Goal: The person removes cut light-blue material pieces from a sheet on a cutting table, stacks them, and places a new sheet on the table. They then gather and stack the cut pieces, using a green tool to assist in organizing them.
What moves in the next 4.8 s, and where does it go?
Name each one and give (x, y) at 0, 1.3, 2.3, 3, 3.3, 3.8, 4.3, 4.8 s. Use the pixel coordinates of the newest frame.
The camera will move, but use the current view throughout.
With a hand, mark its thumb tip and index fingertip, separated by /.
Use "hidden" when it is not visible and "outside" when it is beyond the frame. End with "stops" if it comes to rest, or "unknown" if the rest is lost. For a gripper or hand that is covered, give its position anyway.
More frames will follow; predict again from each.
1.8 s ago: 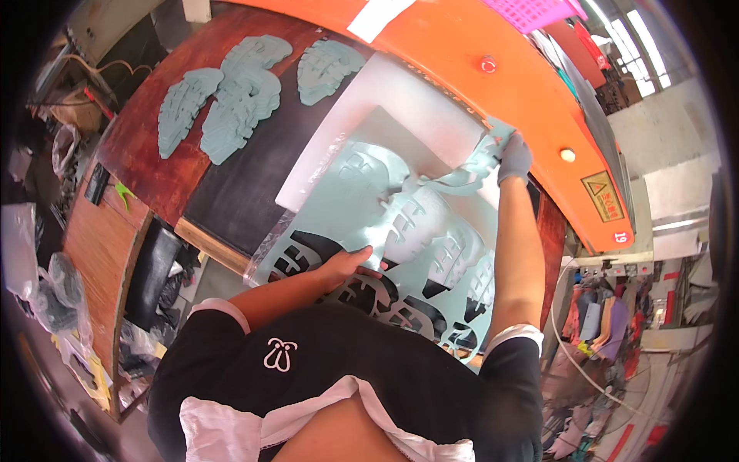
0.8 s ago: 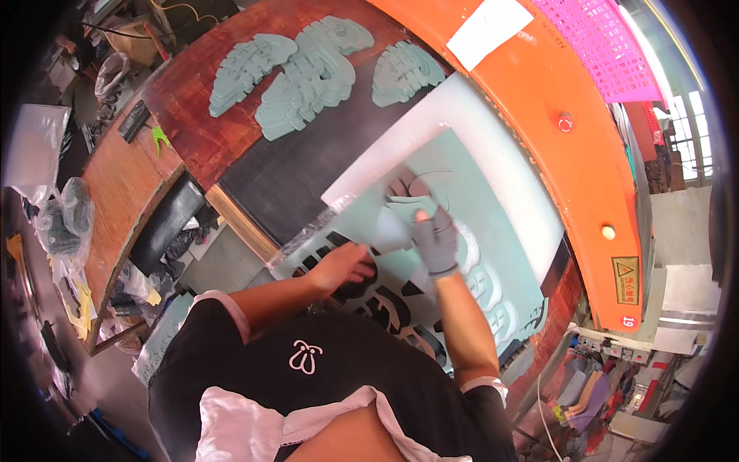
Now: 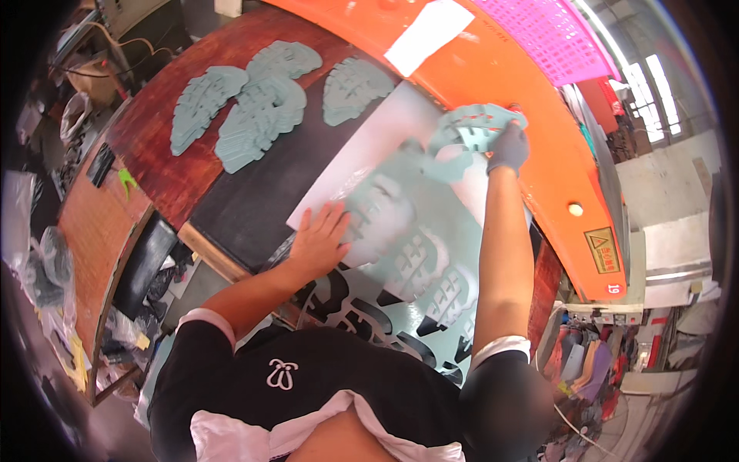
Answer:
light-blue sheet with cut-out holes: (404, 271) (382, 272) (382, 272) (382, 272) (382, 272) (384, 288) (387, 292) (391, 268)
small bunch of light-blue cut pieces: (471, 133) (359, 149) (260, 117) (259, 113) (264, 116) hidden hidden hidden
left hand: (346, 247)/(347, 215) (363, 145)/(353, 108) (259, 109)/(245, 101) (290, 110)/(280, 101) (302, 144)/(298, 128) (377, 177)/(364, 152) (362, 178)/(353, 154) (355, 162)/(346, 161)
right hand: (516, 121)/(504, 126) (404, 220)/(415, 196) (453, 266)/(459, 256) (448, 269)/(456, 261) (460, 277)/(471, 270) (480, 334)/(484, 337) (482, 379)/(477, 376) (485, 345)/(482, 337)

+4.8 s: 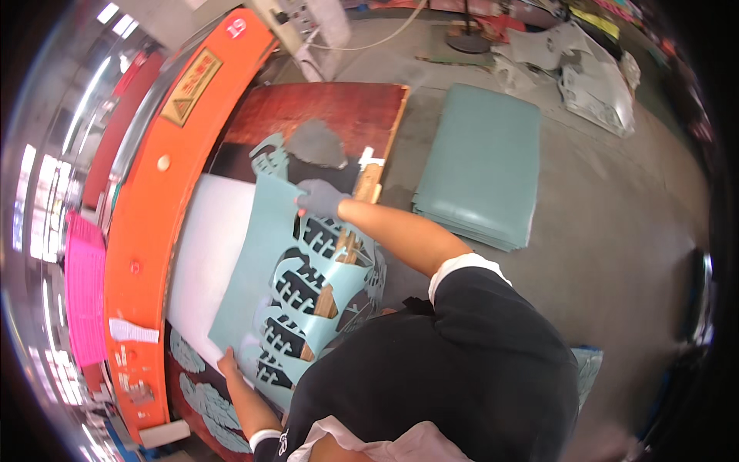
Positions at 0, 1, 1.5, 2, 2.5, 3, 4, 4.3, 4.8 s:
light-blue sheet with cut-out holes: (298, 283) (472, 296) (592, 345) (595, 393) (534, 385) (534, 385) (534, 385) (543, 389) (532, 387)
left hand: (228, 344)/(232, 348) (442, 266)/(445, 263) (672, 303)/(671, 289) (644, 362)/(647, 368) (483, 372)/(489, 363) (457, 300)/(453, 295) (571, 314)/(570, 309) (580, 318)/(581, 315) (584, 313)/(588, 313)
right hand: (298, 199)/(298, 200) (532, 400)/(526, 397) (614, 453)/(615, 449) outside (441, 434)/(436, 431) (503, 412)/(500, 411) (597, 354)/(591, 357) (590, 355)/(579, 363) (572, 364)/(567, 366)

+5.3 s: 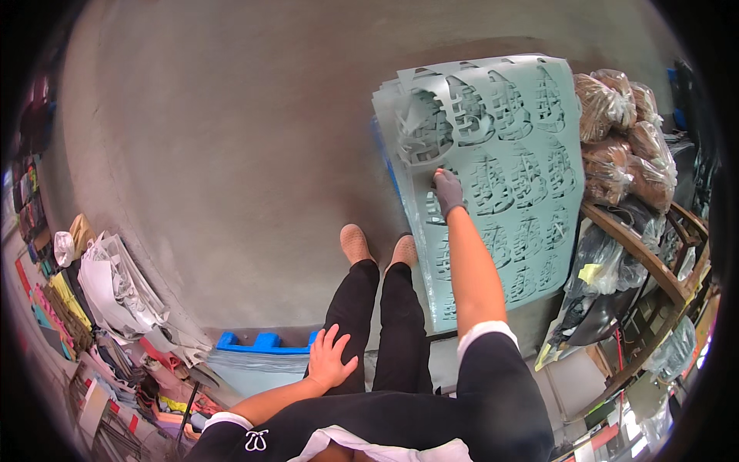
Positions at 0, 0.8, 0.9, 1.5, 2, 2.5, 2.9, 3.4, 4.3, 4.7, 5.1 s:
light-blue sheet with cut-out holes: (493, 179) (504, 170) (509, 170) (523, 166) (537, 219) stops
uncut light-blue sheet: (260, 377) (260, 377) (260, 377) (260, 377) (260, 377) (260, 377) (260, 377) (260, 377) (284, 362) (280, 381) (284, 422)
left hand: (354, 360)/(348, 338) (347, 357)/(338, 335) (347, 357)/(338, 335) (349, 360)/(340, 339) (383, 352)/(369, 335) (370, 382)/(375, 373) (302, 403)/(305, 397) (304, 449)/(308, 444) (256, 422)/(260, 415) (263, 424)/(267, 418) (250, 430)/(261, 434)
right hand: (438, 175)/(434, 175) (397, 103)/(426, 97) (401, 105)/(427, 98) (444, 106)/(446, 108) (365, 240)/(371, 238) (274, 237)/(280, 226) (233, 349)/(232, 341) (200, 364)/(201, 361) (210, 338)/(211, 330) (225, 369)/(223, 364) (262, 449)/(259, 443)

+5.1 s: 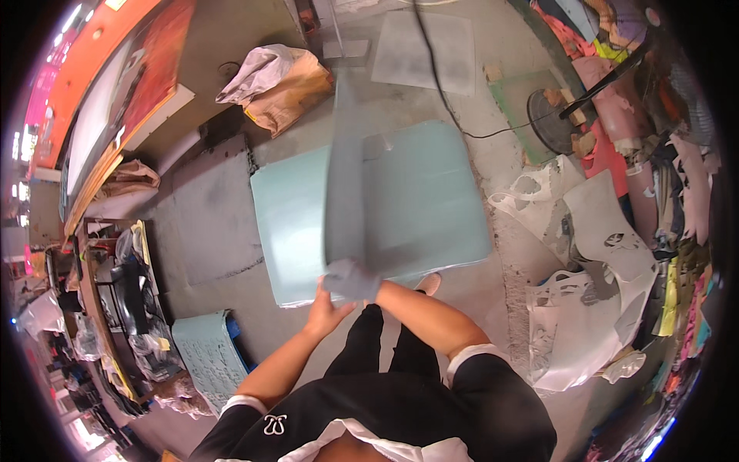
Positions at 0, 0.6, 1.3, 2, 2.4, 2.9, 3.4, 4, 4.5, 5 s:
uncut light-blue sheet: (344, 191) (158, 304) (188, 309) (73, 164) (109, 153) (106, 161) (115, 153) (125, 143) (116, 123) (114, 118)
left hand: (349, 304)/(336, 279) (204, 391)/(199, 388) (155, 375)/(156, 368) (83, 270)/(89, 271) (67, 231)/(73, 236) (69, 231)/(76, 230) (75, 214)/(81, 214) (70, 154)/(70, 154) (91, 157)/(90, 145) (87, 162)/(85, 155)
right hand: (321, 281)/(332, 281) outside (93, 387)/(108, 391) unknown

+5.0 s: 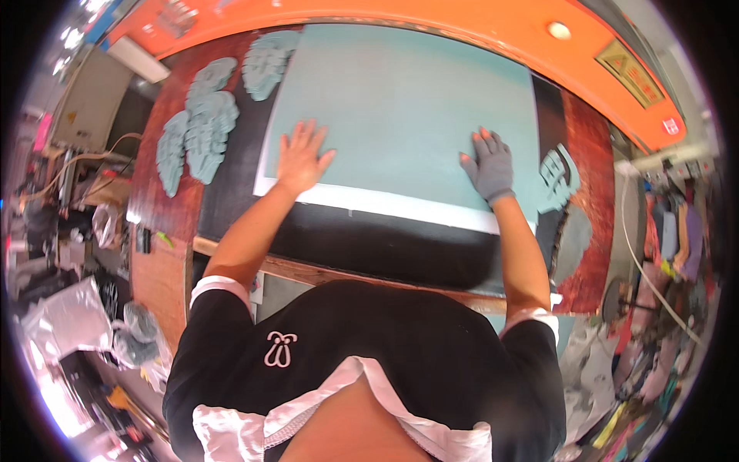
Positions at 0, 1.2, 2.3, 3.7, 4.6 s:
uncut light-blue sheet: (404, 115) (411, 101) stops
thick stack of light-blue cut pieces: (210, 135) (210, 135) (217, 129) (213, 179) (154, 192)
left hand: (330, 156)/(322, 131) (301, 149)/(295, 138) (209, 138)/(210, 144) (213, 198)/(209, 182) (166, 217)/(159, 184)
right hand: (464, 159)/(478, 137) (551, 231)/(575, 225) (248, 116)/(267, 100) (230, 155)/(238, 125) (169, 197)/(168, 182)

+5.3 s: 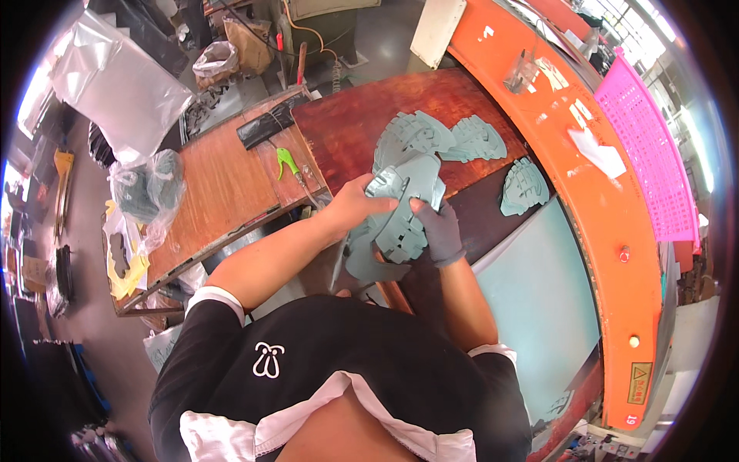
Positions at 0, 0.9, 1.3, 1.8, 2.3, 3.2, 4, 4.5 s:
thick stack of light-blue cut pieces: (395, 214) (418, 233) (421, 230) (410, 241) (409, 239) (400, 232) (369, 191) (311, 153)
left hand: (398, 203)/(393, 186) (414, 218)/(400, 206) (415, 218)/(425, 210) (397, 220)/(417, 232) (416, 254)/(427, 231) (408, 259)/(409, 232) (346, 228)/(371, 200) (286, 190)/(314, 154)
right hand: (413, 204)/(416, 192) (432, 231)/(441, 218) (438, 234)/(442, 215) (433, 235)/(433, 220) (424, 227)/(438, 205) (435, 218)/(436, 201) (388, 198)/(372, 161) (303, 160)/(321, 153)

